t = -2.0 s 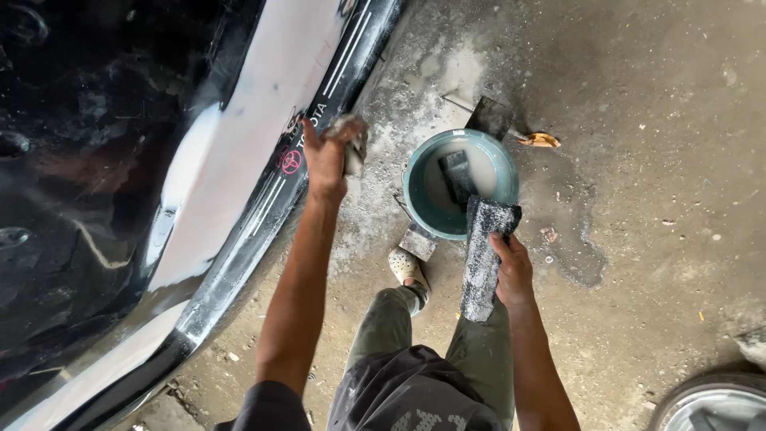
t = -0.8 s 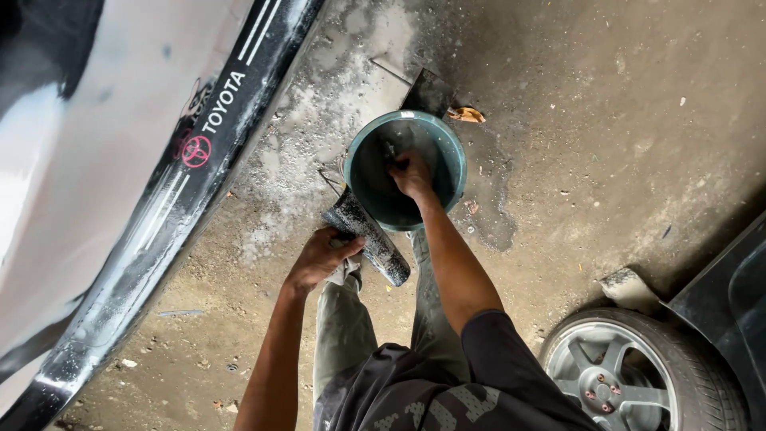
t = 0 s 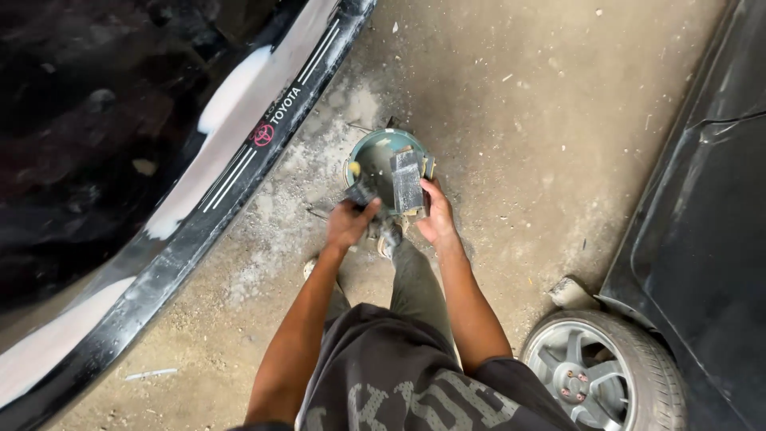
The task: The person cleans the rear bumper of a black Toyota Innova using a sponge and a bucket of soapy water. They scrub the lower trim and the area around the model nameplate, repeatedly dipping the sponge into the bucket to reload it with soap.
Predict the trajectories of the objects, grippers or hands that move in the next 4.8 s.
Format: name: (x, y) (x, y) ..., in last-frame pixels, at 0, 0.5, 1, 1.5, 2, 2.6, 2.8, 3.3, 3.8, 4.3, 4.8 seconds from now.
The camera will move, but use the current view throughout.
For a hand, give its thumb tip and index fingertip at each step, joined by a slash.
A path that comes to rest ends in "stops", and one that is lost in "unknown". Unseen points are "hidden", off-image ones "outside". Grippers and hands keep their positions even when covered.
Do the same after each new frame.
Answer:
crumpled off-white rag: (358, 238) (370, 233) (383, 227) (392, 237) hidden hidden hidden (399, 245) (418, 250) (425, 251) (439, 257)
white-speckled black sandpaper sheet: (373, 206) (417, 185) (386, 197) (396, 203) (389, 226) (386, 227) (387, 225) (442, 215) (467, 219) (474, 220) (486, 227)
brown rectangular sanding block: (407, 182) (430, 168) (413, 147) (413, 148) (400, 153) (395, 148) (403, 153) (444, 179) (453, 193) (456, 190) (464, 188)
dark grey sandpaper piece: (407, 182) (426, 165) (405, 149) (405, 150) (392, 158) (388, 164) (382, 168) hidden hidden hidden hidden
smooth blue-grey sandpaper sheet: hidden hidden hidden hidden hidden hidden hidden (415, 198) (437, 205) (434, 199) (444, 204)
left hand: (379, 202)/(366, 208) (415, 163)/(403, 188) (357, 194)/(363, 216) (370, 202)/(376, 226) (362, 230)/(373, 253) (358, 236)/(370, 256) (357, 233)/(368, 253) (380, 204)/(385, 219) (405, 216)/(409, 201) (401, 215)/(413, 208) (427, 221)/(429, 206)
right hand: (423, 180)/(417, 170) (430, 165)/(423, 153) (412, 138)/(407, 142) (412, 143)/(402, 139) (394, 152)/(396, 139) (389, 157)/(395, 141) (403, 144)/(398, 146) (464, 181)/(426, 177) (478, 188)/(432, 175) (478, 188)/(430, 171) (486, 188)/(440, 175)

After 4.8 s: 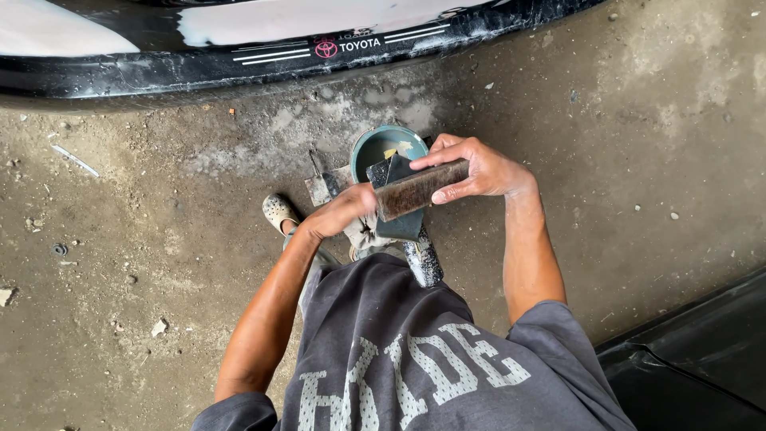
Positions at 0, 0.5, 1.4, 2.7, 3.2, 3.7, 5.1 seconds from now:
crumpled off-white rag: (364, 236) (373, 218) (393, 192) (370, 185) (378, 177) (382, 184) (384, 183)
white-speckled black sandpaper sheet: (415, 244) (414, 197) (404, 171) (412, 187) (415, 177) (419, 184) (406, 176)
brown rectangular sanding block: (421, 189) (430, 159) hidden hidden hidden hidden hidden
smooth blue-grey sandpaper sheet: (401, 201) (391, 167) (393, 159) hidden hidden hidden hidden
left hand: (378, 198)/(391, 196) (392, 198)/(382, 184) (423, 214)/(398, 183) (398, 157)/(394, 158) (398, 149)/(392, 145) (402, 160)/(399, 153) (405, 160)/(395, 163)
right hand: (436, 206)/(414, 168) (427, 177)/(439, 163) (419, 178)/(415, 160) (443, 158)/(413, 154) (460, 150)/(415, 147) (439, 161)/(423, 148) (401, 171)/(420, 156)

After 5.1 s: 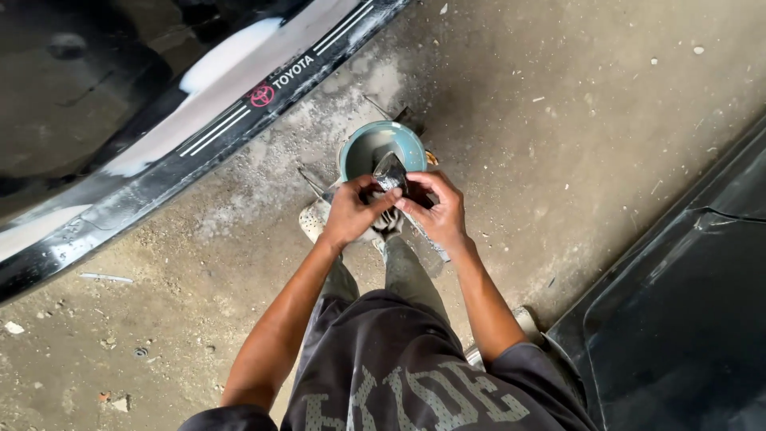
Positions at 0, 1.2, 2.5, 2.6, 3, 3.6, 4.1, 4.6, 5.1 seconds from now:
crumpled off-white rag: (387, 220) hidden outside outside outside outside outside stops
white-speckled black sandpaper sheet: (405, 204) (443, 198) (289, 93) (285, 96) (272, 104) (352, 31) (351, 41) (300, 93) (271, 116)
left hand: (397, 190)/(387, 193) (382, 163)/(371, 148) (311, 22)/outside (327, 15)/outside (348, 18)/outside (350, 15)/outside (349, 24)/(349, 5) stops
right hand: (398, 200)/(409, 176) (447, 174)/(442, 169) (284, 93)/(300, 89) (278, 101)/(294, 97) (280, 95)/(296, 89) (350, 28)/(362, 25) (358, 31)/(378, 23) (301, 90)/(325, 79) (285, 102)/(309, 91)

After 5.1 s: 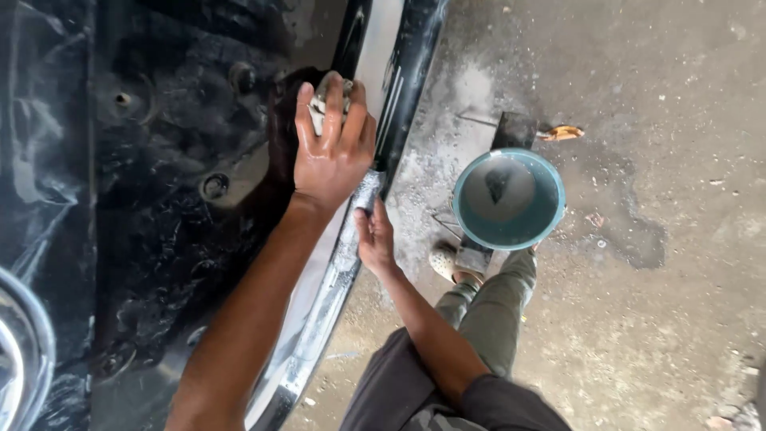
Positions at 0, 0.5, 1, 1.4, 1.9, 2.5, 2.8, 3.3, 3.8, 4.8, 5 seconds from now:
white-speckled black sandpaper sheet: (358, 220) (358, 217) (371, 175) (362, 199) (379, 140) (371, 173) (379, 143) (364, 196) (362, 198) (371, 154) (392, 91)
right hand: (362, 202)/(379, 176) (354, 208)/(373, 183) (369, 172)/(385, 147) (363, 178)/(378, 151) (382, 126)/(388, 108) (372, 164)/(383, 142) (381, 133)/(384, 117) (367, 181)/(378, 156) (360, 189)/(374, 163) (374, 141)/(390, 116) (393, 78)/(403, 55)

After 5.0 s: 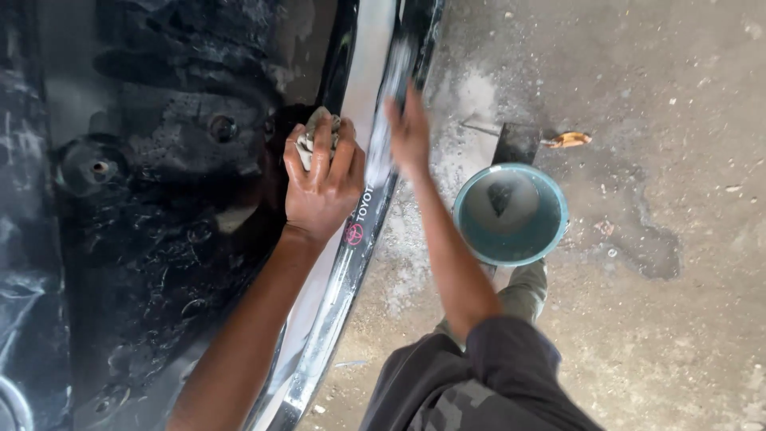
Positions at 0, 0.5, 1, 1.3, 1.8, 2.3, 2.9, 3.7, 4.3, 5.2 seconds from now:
crumpled off-white rag: (317, 139) (317, 140) (316, 154) (313, 163) (314, 161) (318, 155) (273, 281) (272, 317) (267, 323) (274, 320)
white-speckled black sandpaper sheet: (388, 114) (403, 48) (405, 28) (371, 181) (374, 140) (379, 139) (356, 201) (361, 191) (325, 272) (321, 270)
left hand: (348, 151)/(341, 140) (345, 153)/(340, 138) (342, 157)/(339, 143) (340, 162)/(337, 154) (341, 166)/(340, 152) (349, 174)/(351, 148) (305, 298)/(304, 291) (302, 329)/(304, 308) stops
right hand: (389, 102)/(399, 78) (398, 35)/(406, 10) (399, 37)/(406, 16) (362, 186)/(378, 161) (364, 158)/(383, 133) (366, 154)/(391, 121) (350, 206)/(363, 184) (352, 204)/(367, 183) (326, 279)/(341, 254) (320, 269)/(335, 241)

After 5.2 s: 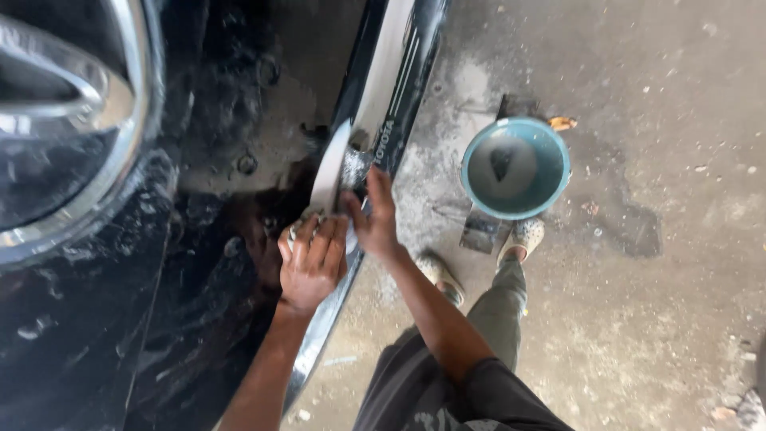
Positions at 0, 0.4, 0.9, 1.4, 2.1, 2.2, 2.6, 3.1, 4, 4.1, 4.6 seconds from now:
crumpled off-white rag: (308, 227) (308, 229) (329, 126) outside (344, 157) (339, 148) (341, 139) (339, 136) (343, 138) (341, 132) (345, 140)
white-speckled black sandpaper sheet: (353, 186) (358, 169) (394, 87) outside outside (411, 7) (415, 11) (423, 0) (416, 19) (419, 10) (416, 19)
left hand: (337, 238)/(342, 218) (339, 243)/(342, 219) (374, 139)/(369, 124) outside (369, 160)/(368, 139) (369, 155)/(366, 138) (377, 140)/(371, 135) (374, 144)/(369, 137) stops
right hand: (352, 185)/(368, 155) (356, 177)/(373, 151) (395, 72)/(415, 46) outside outside outside outside outside outside outside outside

